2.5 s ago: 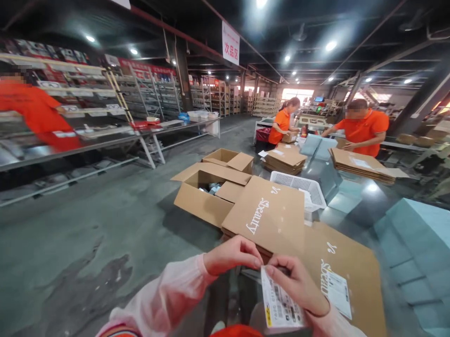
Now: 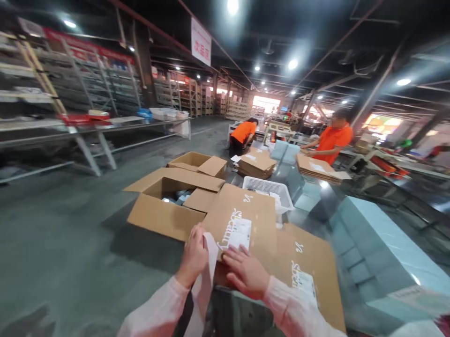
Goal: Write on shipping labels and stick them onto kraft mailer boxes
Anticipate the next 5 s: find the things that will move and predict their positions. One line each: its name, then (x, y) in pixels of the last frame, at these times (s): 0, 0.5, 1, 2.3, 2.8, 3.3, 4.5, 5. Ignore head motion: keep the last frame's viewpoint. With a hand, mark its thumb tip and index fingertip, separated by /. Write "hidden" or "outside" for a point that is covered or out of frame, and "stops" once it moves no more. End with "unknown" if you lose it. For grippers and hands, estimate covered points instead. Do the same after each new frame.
white shipping label strip: (205, 281) (239, 273) (232, 279) (223, 304) (235, 287) (248, 269) hidden hidden
flat kraft mailer box: (243, 227) (292, 232) (316, 277) (316, 277) (316, 277) hidden hidden hidden
flat kraft mailer box: hidden (264, 245) (264, 245) (264, 245) (303, 266) (320, 275) (308, 274) (308, 274)
flat kraft mailer box: hidden hidden hidden hidden hidden (230, 233) (230, 233) (243, 235)
white shipping label: (239, 234) (292, 250) (313, 306) (313, 306) (313, 306) hidden hidden hidden
white shipping label: hidden hidden hidden (238, 235) (274, 255) (327, 284) hidden (305, 302)
left hand: (202, 239)/(206, 233) (242, 248)/(238, 239) unknown
right hand: (234, 264)/(231, 243) (330, 279)/(334, 264) (245, 318)/(237, 287) (235, 222)/(240, 210) unknown

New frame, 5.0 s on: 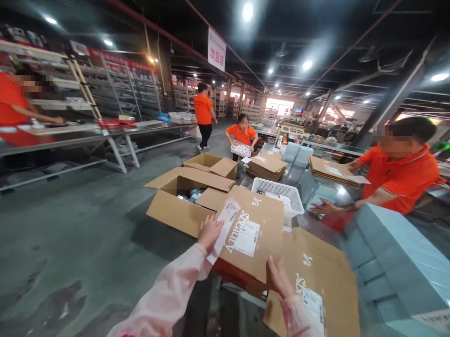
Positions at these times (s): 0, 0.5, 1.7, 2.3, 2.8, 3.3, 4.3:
white shipping label strip: hidden (262, 257) hidden (218, 241) (305, 330) outside outside
flat kraft mailer box: (250, 234) (317, 273) (311, 266) (311, 266) hidden hidden hidden
flat kraft mailer box: hidden (239, 224) (239, 224) (249, 231) (331, 298) (326, 306) (326, 306)
white shipping label: (247, 237) (325, 294) hidden (311, 313) hidden hidden hidden
white shipping label: hidden hidden (245, 232) (246, 232) (327, 303) (327, 317) (327, 317)
right hand: (271, 254)/(278, 251) (350, 305)/(361, 300) (232, 246)/(236, 227) (278, 259)/(283, 256) (350, 311)/(344, 295) outside outside

